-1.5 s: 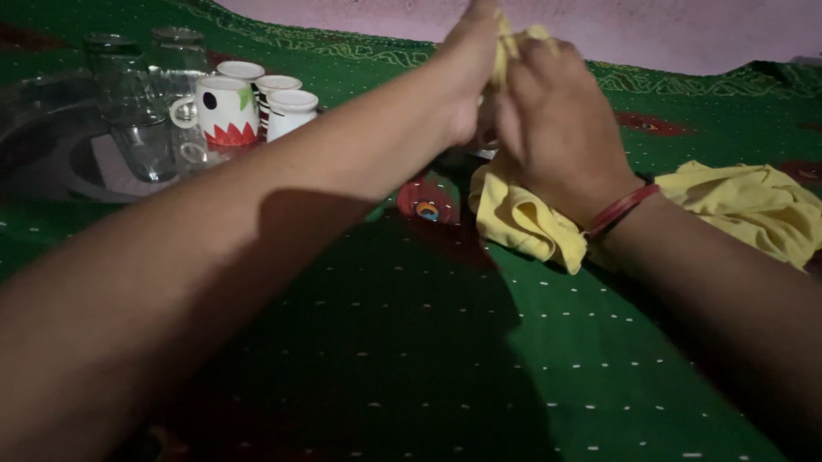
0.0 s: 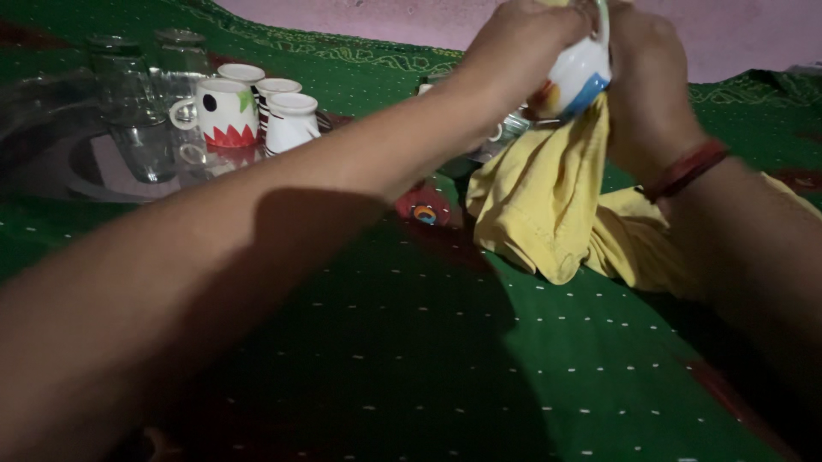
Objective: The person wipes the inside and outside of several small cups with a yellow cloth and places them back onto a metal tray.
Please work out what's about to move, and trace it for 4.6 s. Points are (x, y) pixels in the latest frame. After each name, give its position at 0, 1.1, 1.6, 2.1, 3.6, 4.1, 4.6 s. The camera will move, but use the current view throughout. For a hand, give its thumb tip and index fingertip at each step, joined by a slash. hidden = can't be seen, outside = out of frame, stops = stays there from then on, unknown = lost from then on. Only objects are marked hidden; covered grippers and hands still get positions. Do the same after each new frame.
white mug with blue band and red-yellow motif: (572, 77) (516, 103) (467, 93) (362, 81) hidden (222, 119) (222, 119)
yellow cloth: (559, 199) (539, 221) (553, 232) stops
left hand: (581, 15)/(597, 41) (505, 59)/(525, 79) (477, 47)/(488, 80) (358, 40)/(368, 45) (256, 140)/(262, 62) (433, 140)/(437, 114) (456, 132)/(451, 97)
right hand: (617, 1)/(577, 37) (555, 79)/(536, 29) (496, 78)/(498, 42) (355, 119)/(377, 34) (328, 98)/(305, 58) (471, 132)/(465, 79) (523, 142)/(527, 112)

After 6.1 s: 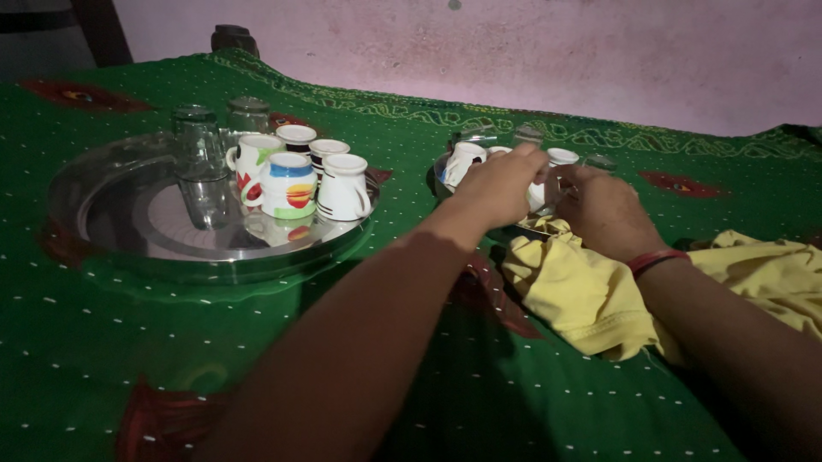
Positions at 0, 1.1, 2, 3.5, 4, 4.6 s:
brown and white striped cup: hidden hidden (522, 238) (513, 240) (499, 253) (482, 253)
yellow cloth: (597, 293) (597, 293) (597, 293) (623, 263) (674, 294) (637, 282)
left hand: (528, 198)/(539, 178) (524, 209)/(512, 167) (516, 225)/(528, 233) (490, 189)/(503, 230) (490, 207)/(513, 231) (488, 217)/(503, 226)
right hand: (556, 207)/(558, 174) (559, 192)/(551, 185) (579, 242)/(583, 243) (618, 188)/(606, 186) (532, 310)/(502, 249) (537, 289)/(512, 244)

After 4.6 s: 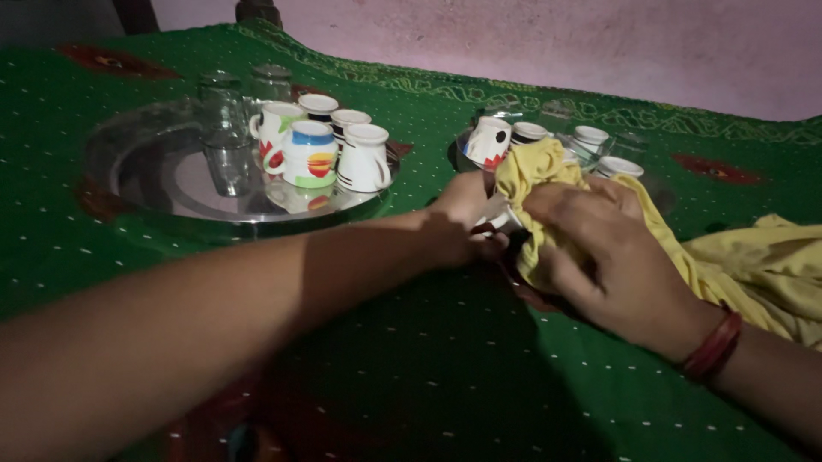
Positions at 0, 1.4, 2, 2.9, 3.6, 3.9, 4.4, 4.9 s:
brown and white striped cup: (498, 218) (556, 224) (578, 219) (574, 237) (592, 229) (571, 246) (541, 253) (550, 283)
yellow cloth: (661, 244) (742, 278) (761, 262) (779, 252) (775, 251) (775, 256) (653, 227) (762, 281)
left hand: (506, 184)/(521, 194) (545, 176)/(537, 182) (555, 161)/(551, 183) (577, 183)/(600, 205) (595, 203)/(619, 187) (568, 211)/(564, 200) (514, 254)/(527, 217) (527, 278)/(536, 279)
right hand: (554, 252)/(531, 206) (577, 289)/(557, 247) (600, 281)/(561, 222) (623, 273)/(585, 253) (596, 282)/(582, 257) (608, 274)/(578, 246) (636, 192)/(623, 171) (563, 252)/(551, 237)

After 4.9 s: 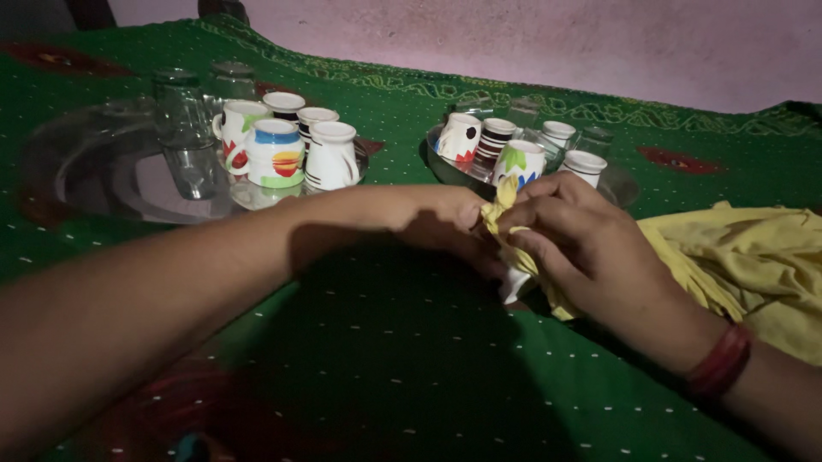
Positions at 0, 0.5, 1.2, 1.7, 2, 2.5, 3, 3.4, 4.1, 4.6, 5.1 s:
brown and white striped cup: (512, 273) (502, 255) (508, 264) (509, 262) (519, 260) (536, 257) (504, 242) (560, 210) (559, 224) (513, 224) (515, 242)
yellow cloth: (700, 263) (701, 256) (692, 261) (709, 254) (669, 258) (717, 247) (709, 265) (727, 255) (729, 262) (710, 257) (709, 261)
left hand: (489, 269)/(500, 270) (467, 274)/(500, 275) (488, 273)/(497, 275) (480, 290)/(506, 280) (498, 284)/(520, 274) (511, 298)/(523, 290) (508, 230)/(513, 229) (569, 224)/(580, 206) (537, 272)/(555, 251) (527, 254)/(538, 253) (530, 265)/(534, 257)
right hand: (518, 242)/(508, 227) (530, 227)/(522, 219) (515, 230)/(506, 207) (537, 250)/(557, 251) (522, 274)/(498, 225) (554, 197)/(554, 237) (529, 246)/(514, 189) (599, 176)/(565, 183) (579, 183)/(546, 193) (545, 242)/(515, 190) (532, 248)/(506, 201)

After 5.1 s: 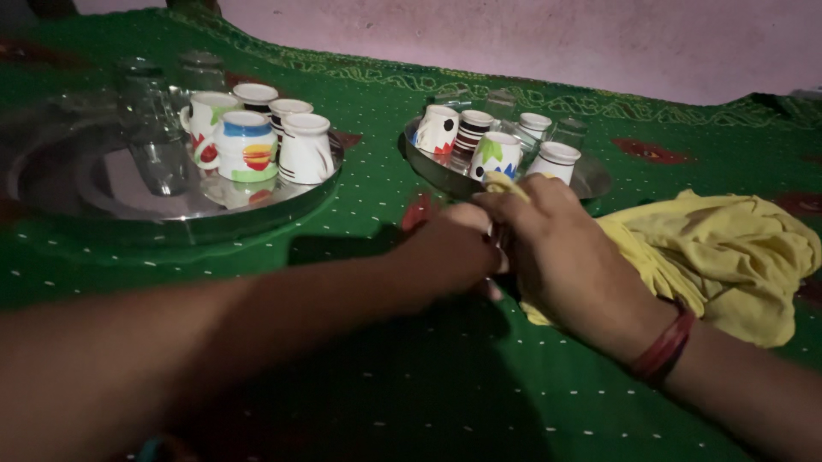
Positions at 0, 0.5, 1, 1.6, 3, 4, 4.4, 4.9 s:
brown and white striped cup: (496, 239) (506, 235) (501, 226) (488, 234) (540, 215) (520, 217) (536, 216) (524, 191)
yellow cloth: (681, 257) (674, 255) (671, 249) (674, 242) (683, 259) (688, 257) (685, 250) (678, 238)
left hand: (510, 262)/(514, 254) (501, 274)/(528, 251) (513, 243)/(519, 242) (490, 203)/(501, 226) (556, 250)/(553, 223) (491, 167)/(526, 205) (540, 198)/(512, 222) (505, 177)/(510, 179)
right hand: (511, 245)/(487, 198) (521, 206)/(491, 181) (516, 236)/(498, 203) (532, 229)/(517, 220) (575, 181)/(541, 187) (536, 220)/(537, 187) (570, 184)/(542, 195) (549, 161)/(534, 216)

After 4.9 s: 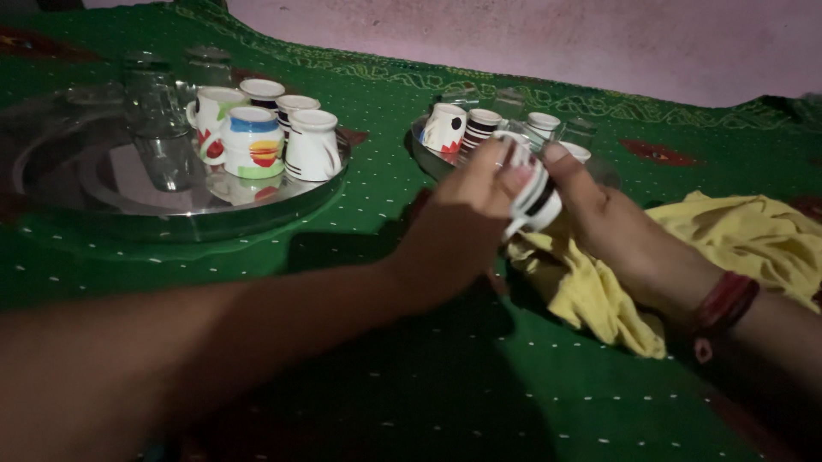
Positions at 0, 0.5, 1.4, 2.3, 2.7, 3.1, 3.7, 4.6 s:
brown and white striped cup: (530, 190) (485, 218) (484, 229) (487, 237) (477, 230) (489, 236) stops
yellow cloth: (687, 237) (701, 253) (688, 241) (692, 241) (695, 253) (707, 241) (700, 254) (678, 261)
left hand: (512, 175)/(516, 177) (467, 180)/(484, 192) (470, 191)/(482, 208) (473, 194)/(479, 215) (470, 190)/(487, 214) (472, 189)/(486, 214) (473, 194)/(491, 218) (469, 157)/(501, 202)
right hand: (556, 160)/(540, 215) (530, 216)/(542, 170) (542, 273)/(517, 249) (546, 279)/(530, 258) (532, 249)/(517, 223) (547, 258)/(541, 231) (544, 240)/(521, 221) (520, 253)/(502, 212)

